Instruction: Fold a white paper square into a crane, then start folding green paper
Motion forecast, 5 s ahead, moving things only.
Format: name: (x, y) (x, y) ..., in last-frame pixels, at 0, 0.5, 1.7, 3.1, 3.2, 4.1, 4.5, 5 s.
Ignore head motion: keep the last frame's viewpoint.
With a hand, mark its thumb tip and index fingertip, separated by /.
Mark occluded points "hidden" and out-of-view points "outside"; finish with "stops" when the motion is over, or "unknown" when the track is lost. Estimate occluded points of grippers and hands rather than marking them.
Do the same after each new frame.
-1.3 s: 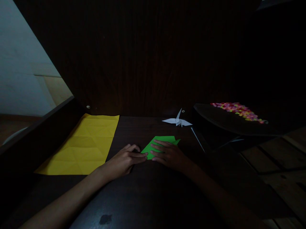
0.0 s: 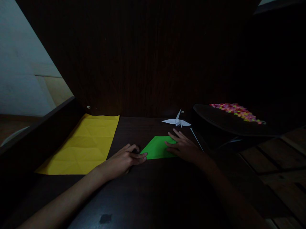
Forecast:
left hand: (136, 162)/(151, 160) (138, 162)/(152, 159) (140, 161)/(149, 156) (143, 151)/(143, 147) (144, 152)/(144, 149) (144, 166)/(147, 164) (144, 172)/(151, 167) (147, 173)/(153, 164)
right hand: (168, 150)/(164, 144) (173, 144)/(173, 139) (156, 159)/(154, 156) (151, 165)/(149, 156) (150, 167)/(148, 158) (152, 164)/(155, 165) (152, 160)/(152, 156) (158, 167)/(155, 167)

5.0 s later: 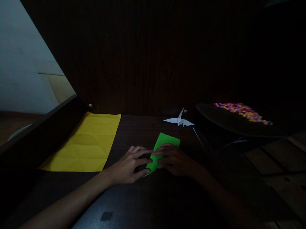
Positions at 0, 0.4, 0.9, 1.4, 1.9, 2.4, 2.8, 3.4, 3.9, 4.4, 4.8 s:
green folded paper: (159, 151) (159, 152) (158, 150) (158, 150) (158, 150) (158, 150) (158, 150) (154, 143) (151, 138) stops
left hand: (148, 172)/(155, 164) (146, 173)/(153, 165) (144, 175)/(155, 164) (145, 174)/(155, 160) (142, 174)/(157, 168) (142, 174)/(157, 167) (142, 174)/(155, 168) (146, 172)/(155, 162) (147, 162)/(153, 154) (148, 162)/(152, 154) (148, 162)/(151, 150)
right hand: (159, 167)/(156, 166) (157, 165)/(155, 161) (153, 162)/(155, 159) (153, 159)/(154, 158) (152, 156)/(154, 157) (151, 156)/(153, 156) (150, 156)/(150, 154) (158, 152)/(153, 148) (151, 157)/(147, 146) stops

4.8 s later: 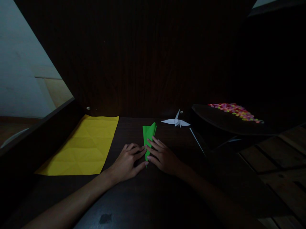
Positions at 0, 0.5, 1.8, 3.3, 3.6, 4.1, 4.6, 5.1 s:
left hand: (146, 163)/(149, 151) (146, 164)/(149, 151) (146, 163)/(149, 155) (146, 164)/(150, 149) (146, 161)/(150, 150) (141, 160)/(143, 155) (138, 158)/(142, 153) (134, 148)/(139, 144)

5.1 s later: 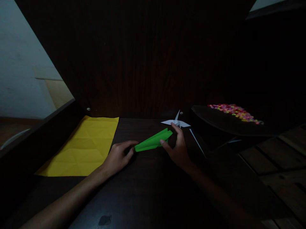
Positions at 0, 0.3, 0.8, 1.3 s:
green folded paper: (154, 141) (157, 140) (163, 144) (161, 139)
left hand: (134, 149)/(139, 144) (139, 151)/(140, 145) (151, 165)/(151, 164) (151, 162)/(150, 166)
right hand: (163, 140)/(172, 124) (162, 138)/(163, 132) (158, 143)/(162, 141) (149, 153)/(152, 158)

